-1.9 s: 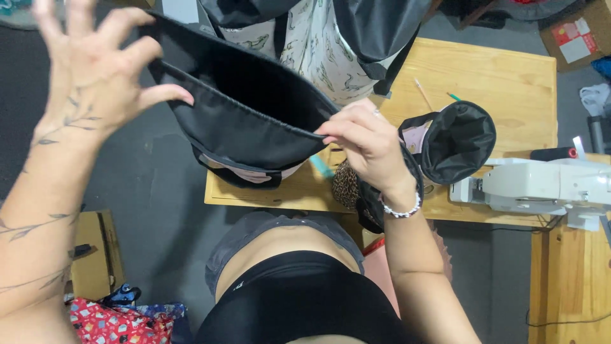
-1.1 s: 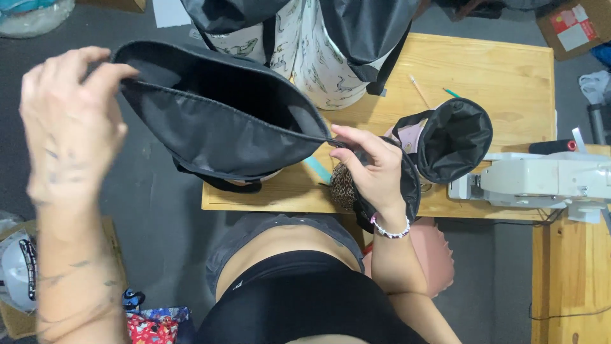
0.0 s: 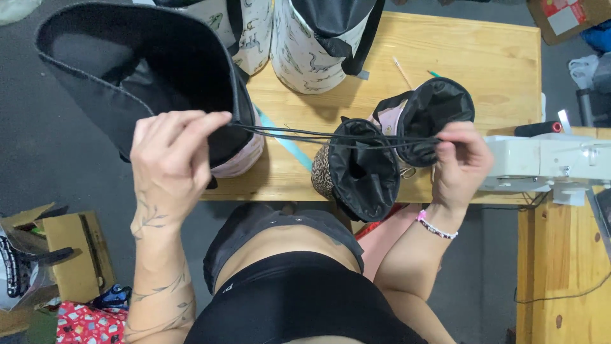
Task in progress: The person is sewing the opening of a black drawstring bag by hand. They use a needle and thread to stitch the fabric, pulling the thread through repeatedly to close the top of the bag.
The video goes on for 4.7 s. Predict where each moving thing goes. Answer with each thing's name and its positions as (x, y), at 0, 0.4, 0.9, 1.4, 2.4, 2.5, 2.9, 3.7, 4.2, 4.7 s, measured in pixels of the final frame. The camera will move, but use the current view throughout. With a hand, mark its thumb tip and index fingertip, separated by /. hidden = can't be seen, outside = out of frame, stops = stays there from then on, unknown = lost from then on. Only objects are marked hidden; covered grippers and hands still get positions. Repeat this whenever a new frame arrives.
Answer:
black and pink drawstring bag: (158, 86) (157, 97) (164, 110) (160, 110) (166, 101) (167, 107) (173, 120) (186, 101) (184, 104) (179, 111)
black drawstring cord: (329, 137) (287, 169) (271, 171) (265, 181) (308, 135) (300, 141) (263, 175) (304, 140) (281, 191) (261, 182)
left hand: (192, 133)/(224, 116) (258, 128)/(254, 122) (254, 135)/(257, 151) (251, 140)/(253, 155) (243, 156)/(243, 148) (237, 159)/(234, 152) (261, 200)/(271, 190) (231, 146)/(221, 147) (231, 151)/(226, 147) (234, 155)/(235, 150)
right hand: (441, 140)/(441, 139) (363, 212)/(366, 204) (268, 152)/(263, 145) (294, 158)/(291, 166) (395, 106)/(383, 102) (377, 112)/(369, 104) (264, 186)/(265, 181) (384, 138)/(393, 152) (311, 184)/(306, 178) (253, 157)/(252, 155)

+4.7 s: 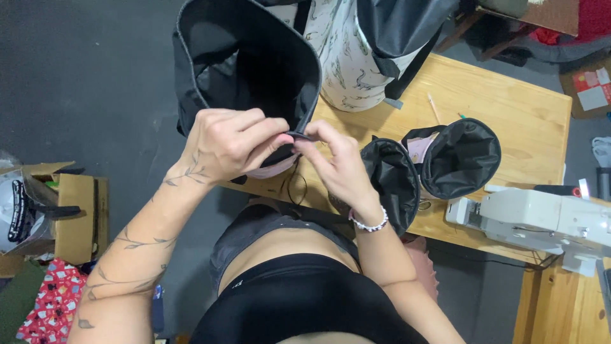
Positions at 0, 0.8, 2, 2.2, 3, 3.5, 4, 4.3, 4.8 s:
black and pink drawstring bag: (248, 84) (224, 105) (253, 74) (250, 80) (240, 57) (248, 61) (249, 64) (256, 66) (264, 61)
black drawstring cord: (299, 167) (384, 64) (356, 88) (380, 91) (344, 93) (332, 88) (372, 77) (393, 91) (411, 80)
left hand: (287, 132)/(286, 130) (143, 56)/(97, 65) (223, 44)/(174, 37) (189, 22)/(152, 36) (254, 50)/(242, 42) (243, 19)/outside (202, 68)/outside (205, 71)/(215, 15) (196, 64)/outside
right hand: (298, 142)/(296, 140) (425, 59)/(408, 64) (415, 73)/(397, 90) (486, 104)/(484, 101) (370, 101)/(385, 95) (361, 83)/(356, 78) (439, 106)/(425, 77) (486, 105)/(474, 95) (540, 105)/(535, 101)

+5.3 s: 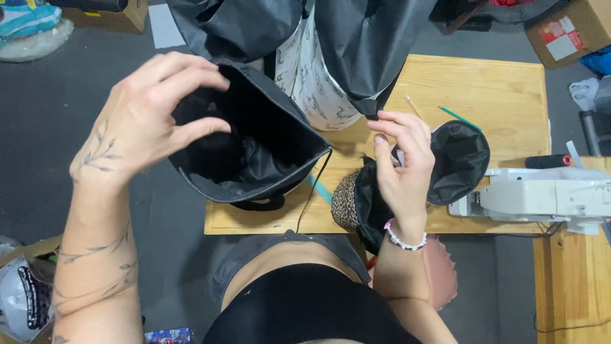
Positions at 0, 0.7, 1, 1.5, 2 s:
black and pink drawstring bag: (250, 136) (236, 142) (240, 152) (233, 153) (213, 143)
black drawstring cord: (315, 183) (315, 183) (315, 183) (315, 183) (326, 172)
left hand: (230, 126)/(222, 87) (118, 119)/(147, 88) (166, 108)/(139, 104) (153, 112)/(104, 99) (119, 83)/(106, 81)
right hand: (381, 134)/(371, 127) (350, 151)/(343, 132) (333, 151)/(332, 146) (330, 160)/(360, 159) (341, 175)/(339, 167)

